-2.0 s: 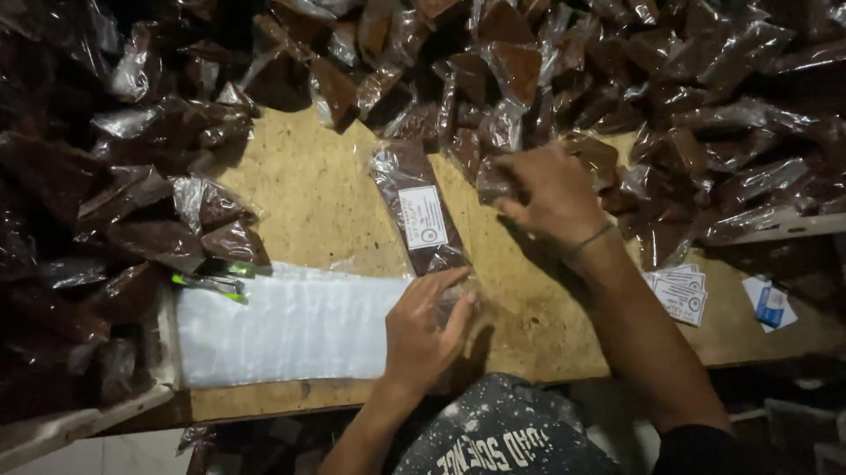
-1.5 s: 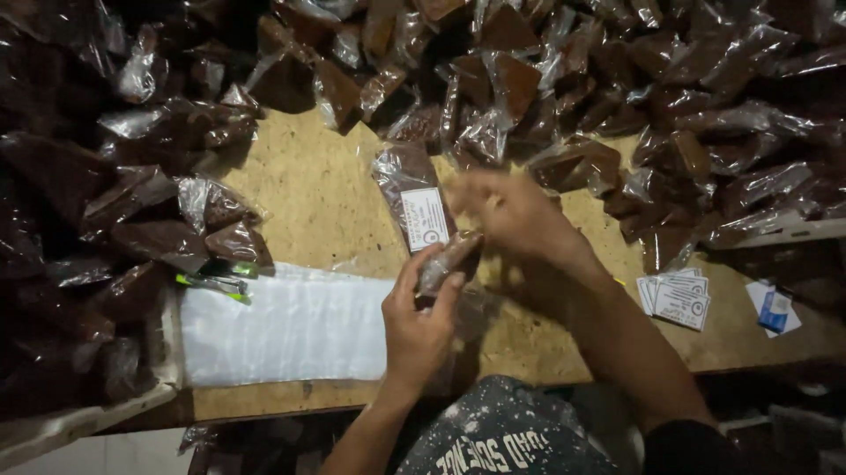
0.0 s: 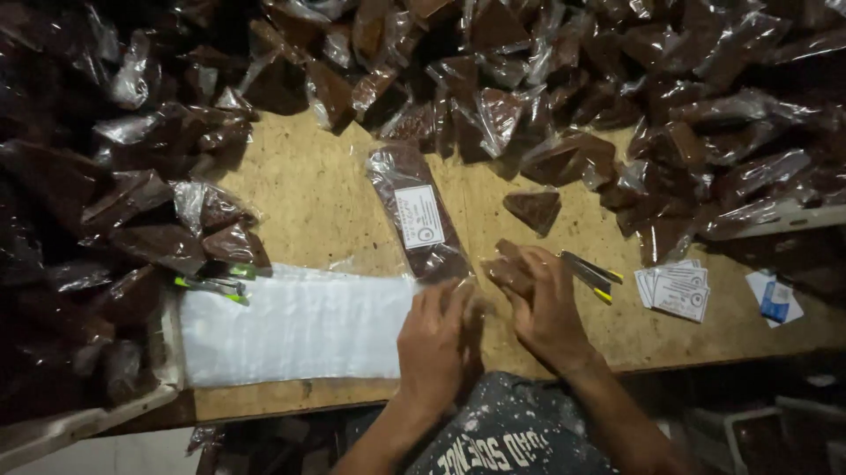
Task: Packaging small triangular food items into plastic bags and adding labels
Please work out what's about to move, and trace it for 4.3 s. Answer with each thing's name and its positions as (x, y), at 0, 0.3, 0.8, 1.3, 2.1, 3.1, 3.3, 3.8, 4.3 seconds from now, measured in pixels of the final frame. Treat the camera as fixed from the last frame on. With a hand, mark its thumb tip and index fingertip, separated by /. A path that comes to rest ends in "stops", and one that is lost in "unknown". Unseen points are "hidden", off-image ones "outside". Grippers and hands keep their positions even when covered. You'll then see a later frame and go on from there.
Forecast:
labeled plastic bag of brown triangles: (419, 218) (413, 206) (415, 204) (430, 224) (446, 227) (534, 263) (480, 351) (515, 270) (503, 304)
wrapped brown triangle: (510, 270) (509, 274) (493, 316) hidden hidden hidden hidden hidden hidden
left hand: (473, 308)/(466, 275) (466, 294)/(459, 252) (455, 325)/(465, 274) (489, 327)/(509, 290) (502, 325)/(509, 305) (485, 235)/(442, 109) (522, 232)/(541, 126) (505, 273)/(511, 222) (500, 246)/(523, 246)
right hand: (514, 288)/(523, 247) (514, 302)/(531, 249) (490, 336)/(511, 295) (516, 306)/(506, 289) (491, 279)/(495, 249) (603, 282)/(603, 238) (571, 351)/(547, 331) (546, 297)/(524, 272) (528, 327)/(497, 288)

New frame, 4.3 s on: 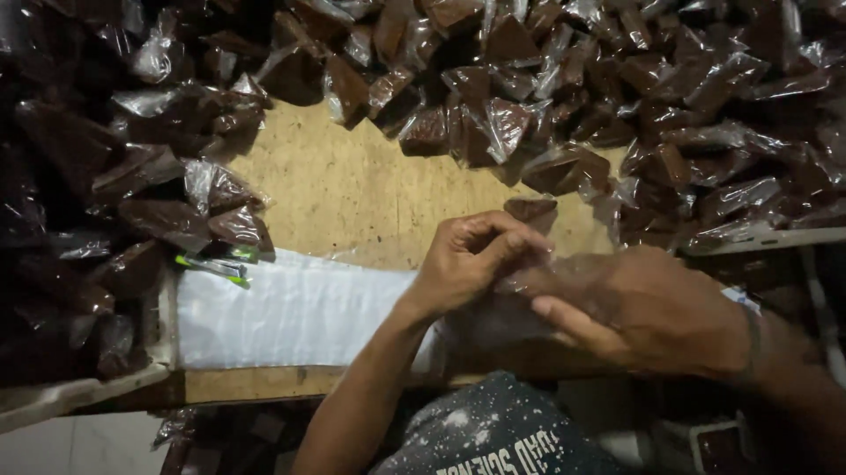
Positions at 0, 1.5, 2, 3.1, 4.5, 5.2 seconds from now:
labeled plastic bag of brown triangles: (522, 293) (519, 289) (506, 282) (500, 296) (526, 305) (549, 306)
left hand: (525, 238)/(544, 240) (496, 278)/(496, 271) (487, 280)/(487, 272) (517, 284)/(512, 259) (547, 294)/(542, 265) (546, 285)/(545, 284)
right hand: (544, 315)/(515, 279) (601, 238)/(622, 219) (546, 267)/(565, 290) (526, 274)/(525, 278) (551, 303)/(563, 294) (608, 241)/(606, 235)

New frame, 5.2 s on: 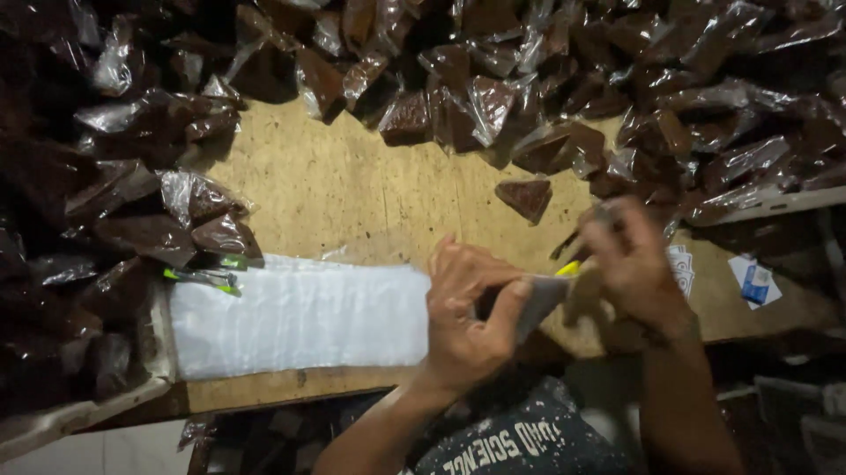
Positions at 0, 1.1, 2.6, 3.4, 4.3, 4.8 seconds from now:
metal stapler with yellow tips: (582, 248) (597, 275) hidden hidden hidden hidden
wrapped brown triangle: hidden hidden (348, 43) (439, 283) (418, 283) (416, 286)
left hand: (524, 281)/(523, 280) (550, 282)/(548, 283) (340, 47)/(350, 47) (407, 257)/(425, 250) (403, 254)/(393, 242) (379, 238)/(382, 224)
right hand: (596, 224)/(593, 217) (640, 200)/(608, 233) (478, 306)/(468, 284) (509, 261)/(489, 224) (456, 280)/(447, 269) (451, 301)/(452, 284)

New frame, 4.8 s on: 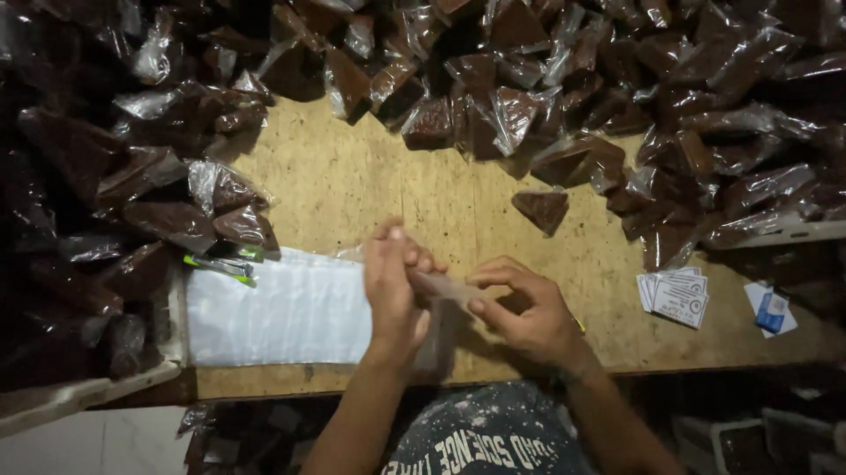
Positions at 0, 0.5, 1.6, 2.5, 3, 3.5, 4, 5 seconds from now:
metal stapler with yellow tips: hidden hidden hidden (554, 277) (524, 292) (535, 295) (598, 285) (598, 285)
wrapped brown triangle: (434, 286) (466, 301) (451, 306) (472, 308) (485, 312) (493, 318) (489, 307) (537, 248)
left hand: (400, 236)/(403, 223) (488, 290)/(485, 278) (473, 295)/(457, 276) (483, 293)/(481, 297) (502, 300)/(493, 303) (500, 305)/(497, 305) (480, 290)/(480, 294) (387, 256)/(378, 227)
right hand: (469, 304)/(470, 287) (485, 275)/(489, 275) (484, 309)/(484, 289) (572, 253)/(565, 257) (536, 231)/(529, 272) (537, 233)/(542, 266) (519, 275)/(509, 261) (409, 263)/(413, 241)

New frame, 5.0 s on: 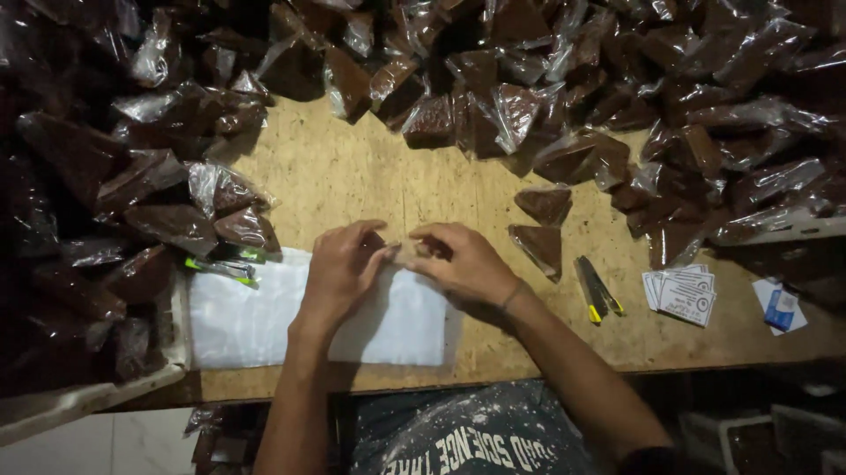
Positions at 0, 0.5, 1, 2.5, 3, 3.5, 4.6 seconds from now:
clear plastic bag: (364, 270) (366, 269) (447, 201) (404, 232) (405, 240) (385, 240) (393, 250)
left hand: (390, 254)/(381, 225) (398, 273)/(393, 262) (393, 275)/(386, 268) (437, 311)/(447, 283) (449, 301)/(450, 301) (427, 314)/(439, 302) (437, 323)/(452, 265)
right hand: (413, 261)/(416, 238) (412, 239)/(410, 236) (561, 167)/(564, 174) outside unknown

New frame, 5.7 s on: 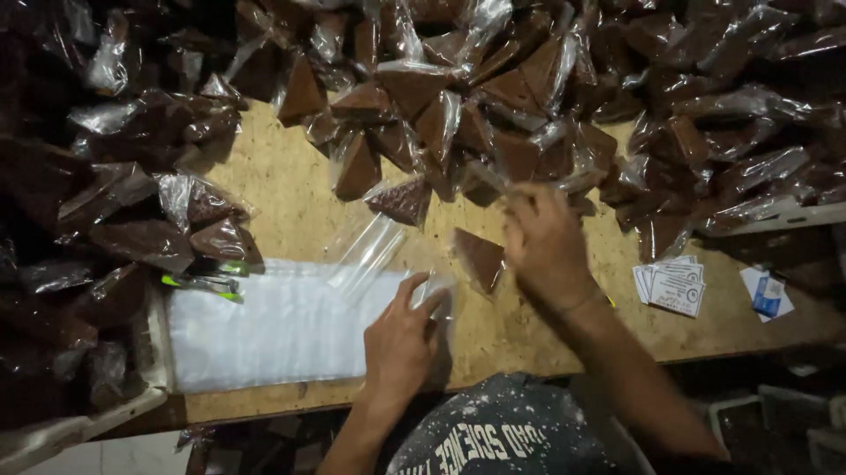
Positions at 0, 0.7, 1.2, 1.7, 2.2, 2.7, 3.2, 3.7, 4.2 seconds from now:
clear plastic bag: (383, 264) (381, 264) (380, 262) (403, 258) (465, 265) (475, 247) (468, 243) stops
wrapped brown triangle: (480, 257) (478, 266) (470, 248) (497, 289) (488, 285) (481, 252) stops
wrapped brown triangle: (517, 161) (490, 244) (482, 237) (502, 278) hidden hidden hidden hidden hidden
wrapped brown triangle: (356, 168) (356, 168) (356, 168) (356, 168) (356, 168) (356, 168) (357, 155) (413, 273) (442, 311)
wrapped brown triangle: (481, 183) (481, 183) (481, 183) (481, 183) (481, 183) (481, 183) (472, 169) (507, 253) (475, 317)
left hand: (436, 317)/(445, 295) (443, 322)/(454, 293) (435, 325)/(441, 281) (472, 314)/(471, 267) (512, 322)/(532, 295) (454, 304)/(456, 284) (379, 174)/(340, 151) (412, 263)/(406, 226) (418, 287)/(460, 271)
right hand: (508, 222)/(496, 204) (489, 274)/(491, 236) (483, 266)/(473, 233) (488, 315)/(511, 264) (516, 320)/(530, 273) (512, 288)/(508, 252) (465, 184)/(469, 160) (512, 282)/(515, 215) (473, 333)/(474, 288)

